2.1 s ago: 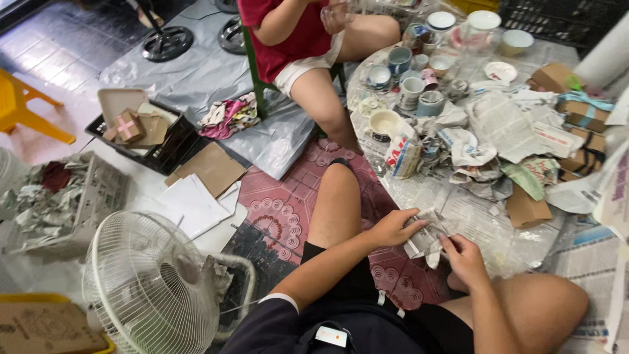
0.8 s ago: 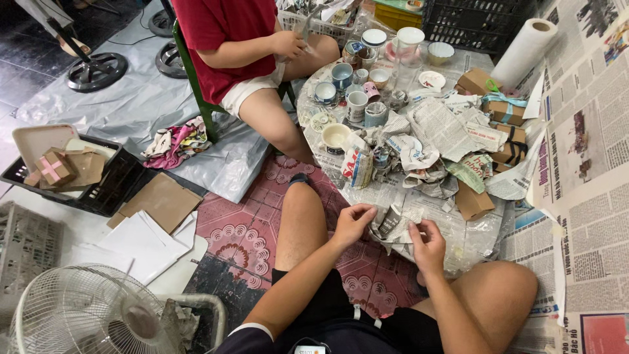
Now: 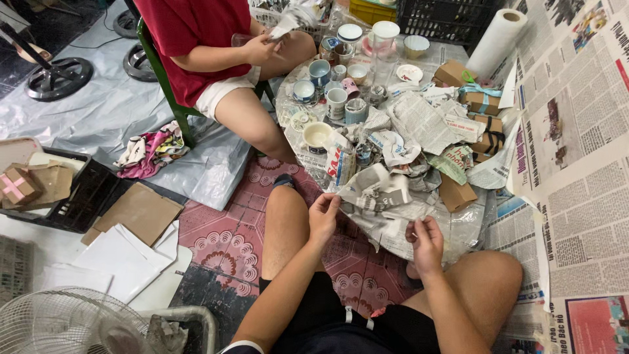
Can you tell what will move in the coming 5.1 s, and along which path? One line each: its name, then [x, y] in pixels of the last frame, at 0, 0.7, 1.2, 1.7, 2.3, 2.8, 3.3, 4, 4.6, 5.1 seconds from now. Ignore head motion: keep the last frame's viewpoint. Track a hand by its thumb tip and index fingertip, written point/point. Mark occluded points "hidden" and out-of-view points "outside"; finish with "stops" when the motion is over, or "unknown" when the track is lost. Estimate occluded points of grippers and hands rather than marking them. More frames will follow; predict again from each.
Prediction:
crumpled newspaper sheet: [381, 205] [363, 243] [395, 239] [382, 233] [378, 229] [372, 234] [374, 240] [376, 219] [381, 225] [380, 241]
left hand: [337, 197]/[338, 197] [346, 206]/[348, 207] [370, 225]/[363, 203] [386, 254]/[375, 228] [374, 230]/[369, 229] [363, 219]/[358, 222] [334, 200]/[329, 205] [340, 203]/[345, 198] [347, 208]/[344, 203] [350, 186]/[347, 180]
right hand: [419, 222]/[417, 222] [383, 254]/[380, 232] [406, 222]/[401, 218] [385, 232]/[381, 220] [393, 224]/[388, 226] [397, 223]/[391, 226] [433, 223]/[431, 228] [408, 228]/[413, 218] [408, 229]/[414, 218] [410, 233]/[425, 222]

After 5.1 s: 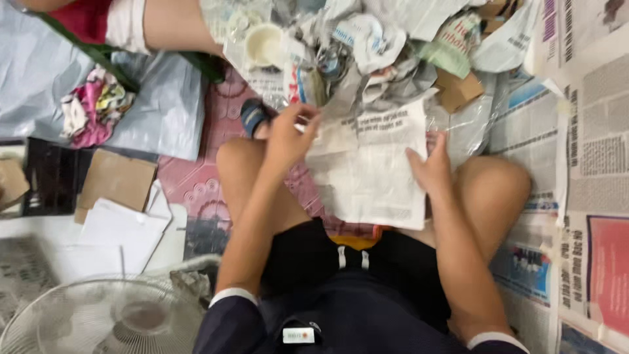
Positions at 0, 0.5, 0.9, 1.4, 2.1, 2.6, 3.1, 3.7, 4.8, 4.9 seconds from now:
crumpled newspaper sheet: [371, 162] [374, 160] [374, 156] [379, 163] [377, 164] [377, 164] [370, 144] [363, 141] [366, 157] [368, 157]
cream cup with blue pattern: [264, 46] [264, 46] [259, 43] [242, 26] [373, 140] [373, 143] [363, 141] [357, 140] hidden hidden
left hand: [315, 113]/[311, 104] [261, 66]/[258, 50] [269, 74]/[271, 66] [252, 47]/[246, 44] [359, 165]/[367, 159] [358, 168]/[364, 164] [353, 147]/[352, 136] [334, 108]/[314, 88] [372, 146]/[372, 136] [373, 146]/[372, 138]
right hand: [407, 147]/[428, 128] [415, 149]/[414, 140] [413, 148]/[412, 141] [422, 140]/[431, 134] [414, 135]/[418, 131] [410, 130]/[415, 124] [370, 158]/[373, 147] [356, 166]/[362, 151] [358, 164]/[365, 147] [360, 165]/[366, 147]

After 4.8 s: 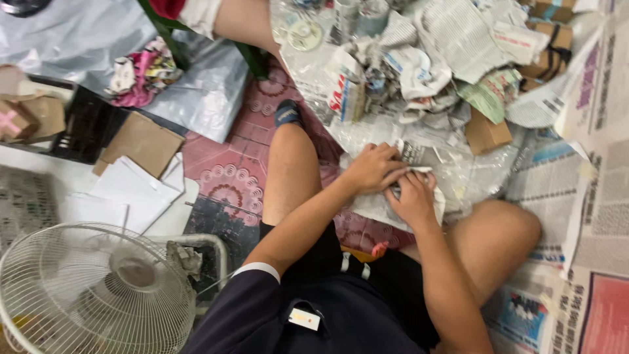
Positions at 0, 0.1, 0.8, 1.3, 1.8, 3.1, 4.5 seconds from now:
crumpled newspaper sheet: [395, 184] [397, 184] [397, 194] [398, 178] [395, 173] [386, 173] [390, 159]
left hand: [404, 173]/[405, 165] [404, 174]/[405, 168] [402, 178]/[392, 175] [390, 178]/[394, 171] [386, 158]/[391, 153] [371, 200]/[367, 196] [367, 140]/[362, 134]
right hand: [386, 189]/[395, 175] [388, 190]/[397, 175] [415, 206]/[421, 203] [408, 181]/[408, 166] [397, 200]/[399, 169] [381, 192]/[396, 175] [383, 188]/[382, 174]

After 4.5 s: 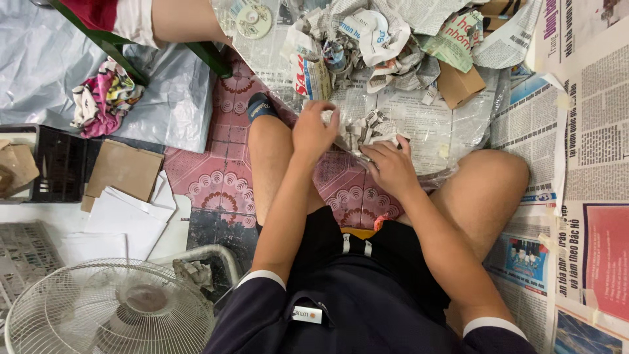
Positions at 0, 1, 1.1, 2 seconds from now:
left hand: [341, 118]/[335, 114] [357, 137]/[358, 132] [355, 139]/[358, 134] [351, 140]/[356, 132]

